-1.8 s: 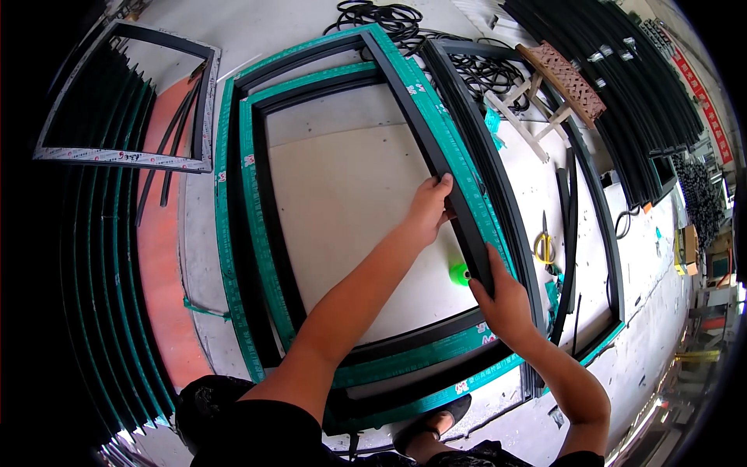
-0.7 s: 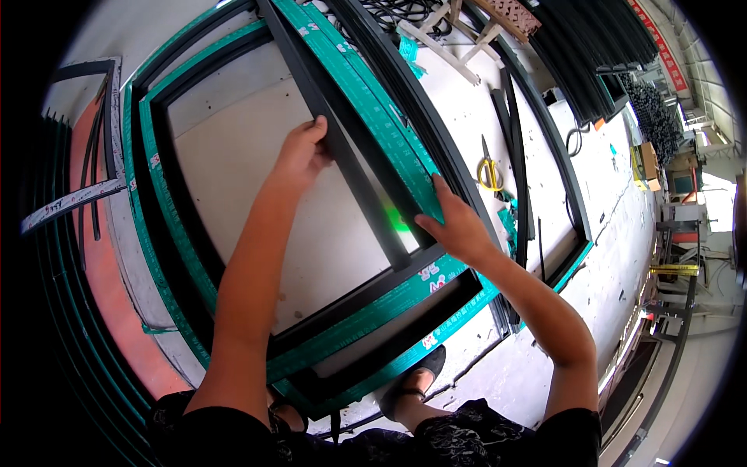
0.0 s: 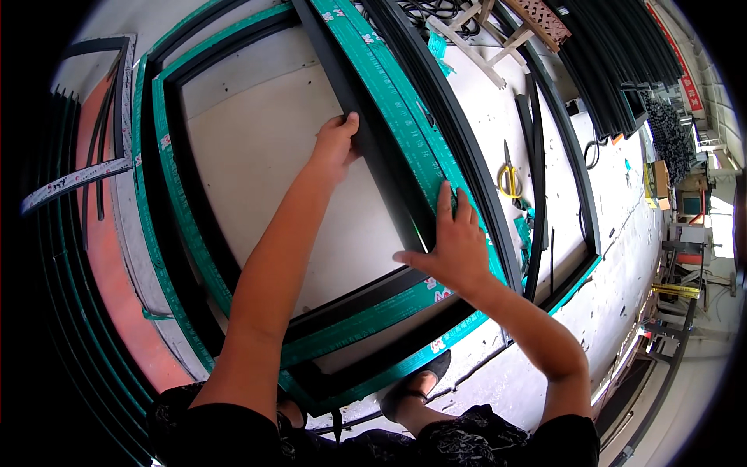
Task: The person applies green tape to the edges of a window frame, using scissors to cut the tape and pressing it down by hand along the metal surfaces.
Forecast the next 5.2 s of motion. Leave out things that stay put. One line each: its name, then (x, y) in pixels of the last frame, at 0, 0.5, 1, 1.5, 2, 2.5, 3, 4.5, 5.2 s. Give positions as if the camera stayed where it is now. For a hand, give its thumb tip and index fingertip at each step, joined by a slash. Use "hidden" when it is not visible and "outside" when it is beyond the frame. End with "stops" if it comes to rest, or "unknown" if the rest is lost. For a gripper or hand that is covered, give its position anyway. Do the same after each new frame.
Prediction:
long black trim strip: (364, 131) (374, 128) (375, 127) (381, 153) (375, 128) (380, 129) (371, 113) (385, 135) (382, 137)
long black trim strip: (539, 181) (539, 181) (539, 181) (539, 181) (539, 181) (539, 181) (539, 181) (482, 87) (416, 40)
left hand: (355, 110)/(362, 117) (370, 106)/(380, 114) (381, 109)/(380, 119) (404, 172)/(393, 175) (411, 179)/(397, 184) (415, 178)/(405, 181) (415, 188)/(408, 188) (418, 173)/(408, 170) (414, 173)/(404, 168)
right hand: (406, 250)/(452, 184) (422, 236)/(449, 179) (419, 236)/(452, 186) (425, 212)/(455, 163) (340, 74)/(371, 54) (342, 76)/(380, 47) (336, 39)/(332, 15) (511, 146)/(510, 173) (478, 75)/(519, 71)

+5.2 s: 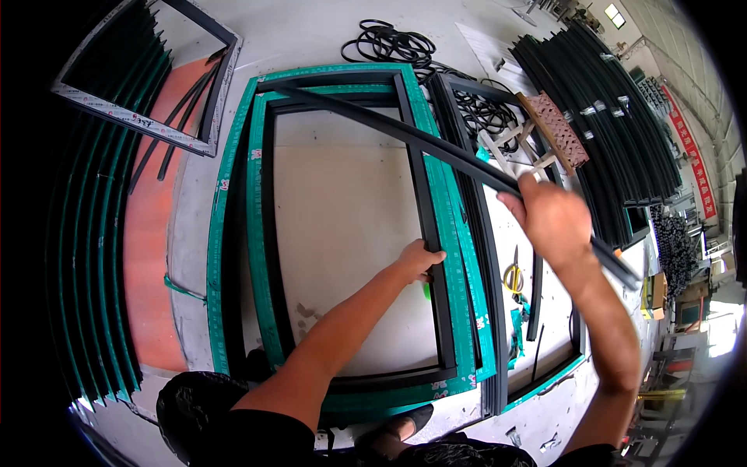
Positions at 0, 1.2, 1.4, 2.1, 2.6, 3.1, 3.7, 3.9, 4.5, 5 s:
green-taped window frame: (333, 228) (341, 227) (341, 228) (339, 229) (339, 229) (343, 221) (325, 214) (326, 214) (303, 204) (290, 196)
long black trim strip: (427, 222) (433, 228) (438, 237) hidden hidden hidden hidden hidden hidden hidden
long black trim strip: (479, 169) (537, 207) (534, 188) (374, 204) (366, 217) (315, 203) (304, 221) (311, 215) (343, 229) (360, 236)
left hand: (444, 255)/(436, 250) (457, 289)/(450, 281) (463, 295)/(455, 289) (249, 266)/(258, 250) (236, 297)/(240, 304) (218, 288)/(209, 293) (205, 248)/(207, 267) (204, 250)/(208, 268) (185, 203)/(182, 217) (177, 191)/(177, 206)
right hand: (506, 196)/(531, 197) (585, 249)/(610, 251) (562, 261)/(567, 275) (529, 232)/(534, 213) (465, 151)/(463, 101) (289, 238)/(295, 233) (286, 247)/(293, 247) (293, 246)/(300, 242) (324, 255)/(333, 258) (348, 288)/(356, 280)

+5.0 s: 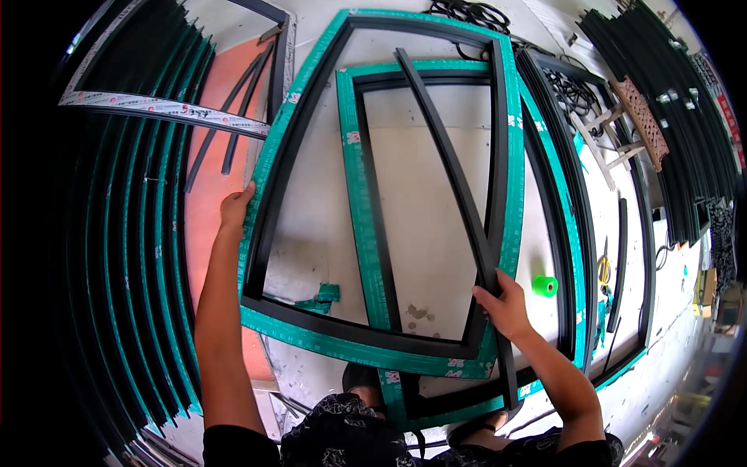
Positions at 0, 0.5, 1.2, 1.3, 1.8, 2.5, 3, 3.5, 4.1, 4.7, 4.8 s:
green-taped window frame: (385, 181) (420, 194) (457, 215) (456, 215) (457, 214) (463, 252) (467, 249) (456, 217) (452, 226) (437, 221) (473, 219)
long black trim strip: (474, 228) (513, 232) (422, 235) (411, 232) (384, 230) (371, 267) (374, 262) (365, 235) (361, 207) hidden hidden
left hand: (254, 183)/(253, 198) (281, 223)/(283, 226) (347, 289)/(353, 294) (347, 290)/(353, 294) (347, 265)/(336, 261) (369, 209)/(319, 183) (372, 202)/(328, 179) (366, 179)/(326, 169) (357, 117)/(325, 122) (335, 270)/(327, 272) (367, 273)/(356, 275)
right hand: (476, 291)/(481, 280) (504, 282)/(509, 279) (429, 255)/(426, 270) (415, 254)/(414, 268) (386, 250)/(385, 262) (371, 274)/(381, 276) (372, 293)/(385, 292) (369, 323)/(382, 288) (360, 332)/(388, 283) (595, 241)/(593, 240) (630, 262)/(633, 256)

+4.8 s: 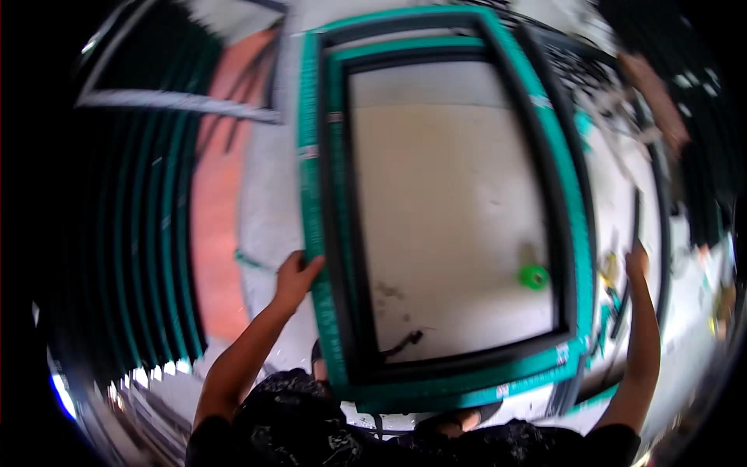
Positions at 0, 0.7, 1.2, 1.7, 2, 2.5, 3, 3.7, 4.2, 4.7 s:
green-taped window frame: (444, 204) (424, 202) (444, 221) (445, 225) (445, 223) (445, 223) (438, 220) (424, 230) (424, 232) (433, 240)
yellow-handled scissors: (610, 266) (601, 260) (649, 268) (553, 302) (390, 343) (361, 358) (345, 347) (316, 337) (317, 327) (316, 348)
left hand: (320, 259)/(314, 261) (340, 338)/(290, 321) (364, 370)/(354, 356) (363, 373)/(355, 380) (305, 284)/(304, 274) (305, 258)/(310, 248) (310, 250)/(311, 250) (305, 267)/(305, 265) (318, 254)/(325, 258) (321, 254)/(324, 251)
right hand: (631, 251)/(634, 244) (596, 239)/(597, 249) (648, 236)/(643, 246) (559, 268)/(549, 234) (400, 348)/(391, 328) (361, 366)/(349, 352) (323, 353)/(328, 330) (301, 331)/(300, 326) (308, 320)/(303, 312) (286, 338)/(296, 326)

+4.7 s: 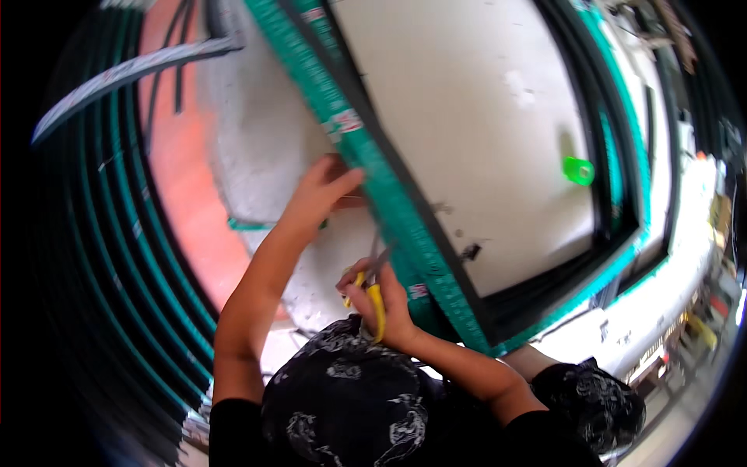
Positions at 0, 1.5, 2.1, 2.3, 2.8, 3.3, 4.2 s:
green-taped window frame: (496, 128) (542, 108) (585, 149) (577, 151) (574, 150) (565, 151) (561, 154)
yellow-handled scissors: (370, 286) (608, 255) (575, 306) (575, 305) (576, 301) (576, 305) (583, 305)
left hand: (357, 168)/(355, 164) (460, 230)/(476, 190) (551, 248)/(569, 220) (558, 260)/(571, 228) (558, 257)/(571, 228) (560, 232)/(566, 222) (558, 237)/(560, 222)
right hand: (344, 291)/(350, 271) (605, 265)/(614, 247) (585, 308)/(561, 305) (585, 307)/(562, 304) (587, 302)/(564, 302) (587, 305)/(564, 308) (595, 304)/(567, 309)

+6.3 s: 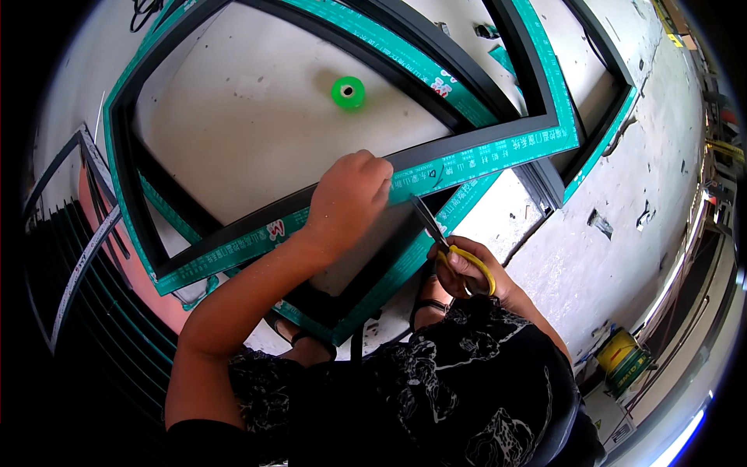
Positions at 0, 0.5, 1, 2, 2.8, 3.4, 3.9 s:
green-taped window frame: (327, 93) (324, 94) (325, 96) (328, 96) (326, 96) (222, 130) (143, 188)
yellow-handled scissors: (447, 246) (448, 238) (451, 189) (419, 130) (426, 209) (434, 210) (280, 298)
strip of green protective tape: hidden hidden (305, 221) (293, 221) (285, 225) (155, 289) (156, 291)
left hand: (380, 182)/(382, 176) (385, 194)/(383, 181) (411, 196)/(400, 192) (387, 190)/(369, 191) (376, 193)/(357, 196) (94, 315)/(103, 327) (101, 319)/(105, 296)
right hand: (447, 254)/(432, 258) (459, 248)/(426, 244) (437, 197)/(432, 182) (418, 140)/(428, 108) (423, 212)/(409, 218) (421, 214)/(422, 218) (270, 315)/(276, 307)

